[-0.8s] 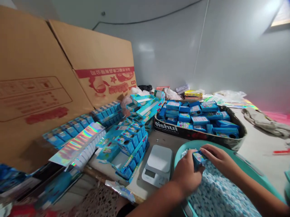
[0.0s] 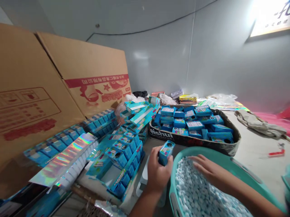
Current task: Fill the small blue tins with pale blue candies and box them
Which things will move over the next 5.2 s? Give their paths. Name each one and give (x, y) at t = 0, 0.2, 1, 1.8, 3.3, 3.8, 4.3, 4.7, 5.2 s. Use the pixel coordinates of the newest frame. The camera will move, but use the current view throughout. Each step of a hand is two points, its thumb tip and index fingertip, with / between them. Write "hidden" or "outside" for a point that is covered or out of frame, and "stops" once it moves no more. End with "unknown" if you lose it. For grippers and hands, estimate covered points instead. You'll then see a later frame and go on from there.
small blue candy tin: (166, 152) (154, 153) (156, 158) (156, 158) (115, 164) stops
left hand: (168, 155)/(164, 149) (157, 156)/(151, 152) (137, 184)/(136, 177) (136, 186)/(138, 181) (107, 148)/(112, 153) (99, 149)/(106, 155) (105, 148)/(109, 147) (106, 147)/(108, 146) (156, 116)/(153, 113)
right hand: (193, 161)/(188, 159) (193, 182)/(186, 163) (196, 169)/(199, 172) (199, 169)/(198, 167) unknown

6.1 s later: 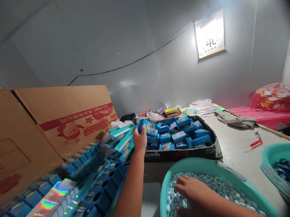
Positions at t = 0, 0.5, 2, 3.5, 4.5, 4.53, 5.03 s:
small blue candy tin: (147, 127) (163, 166) (169, 169) (170, 169) (182, 176) (181, 174) (173, 169)
left hand: (145, 127)/(143, 127) (157, 167)/(154, 158) (176, 178)/(171, 168) (175, 180)/(173, 172) (180, 186)/(179, 171) (180, 185)/(178, 171) (177, 178)/(170, 165)
right hand: (180, 212)/(176, 200) outside/(174, 208) outside/(185, 207) (199, 175)/(196, 172) (184, 179)/(178, 187) (184, 179)/(178, 187) (192, 175)/(187, 185)

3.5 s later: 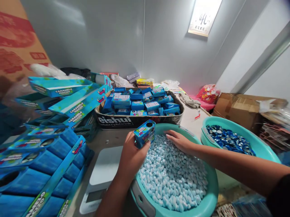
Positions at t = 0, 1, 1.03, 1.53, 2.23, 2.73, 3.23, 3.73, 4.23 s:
small blue candy tin: (145, 133) (154, 138) (154, 137) (146, 133) (155, 140) (159, 144) stops
handful of pale blue candies: hidden hidden hidden (163, 145) (178, 134) (179, 123) (180, 122) (179, 124) (177, 126)
left hand: (148, 141)/(147, 135) (150, 146)/(152, 135) (151, 145)/(151, 134) (150, 140)/(144, 129) (151, 148)/(155, 137) (156, 153)/(159, 139) (156, 154)/(161, 142) stops
right hand: (166, 137)/(162, 135) (153, 140)/(146, 147) (153, 140)/(146, 147) (161, 137)/(156, 144) (177, 125)/(172, 124) (180, 114)/(175, 111) (182, 115)/(178, 112) (182, 115)/(179, 114) (180, 117)/(177, 116)

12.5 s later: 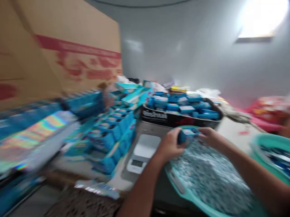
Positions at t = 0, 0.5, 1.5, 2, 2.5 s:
handful of pale blue candies: hidden (205, 128) (203, 133) (203, 134) hidden
left hand: (190, 146)/(189, 133) (191, 145)/(188, 134) (190, 147)/(188, 135) (190, 147)/(191, 136) (191, 147)/(191, 139)
right hand: (192, 128)/(196, 135) (205, 116)/(204, 121) (202, 119)/(201, 123) (202, 123)/(198, 126) (203, 122)/(195, 127)

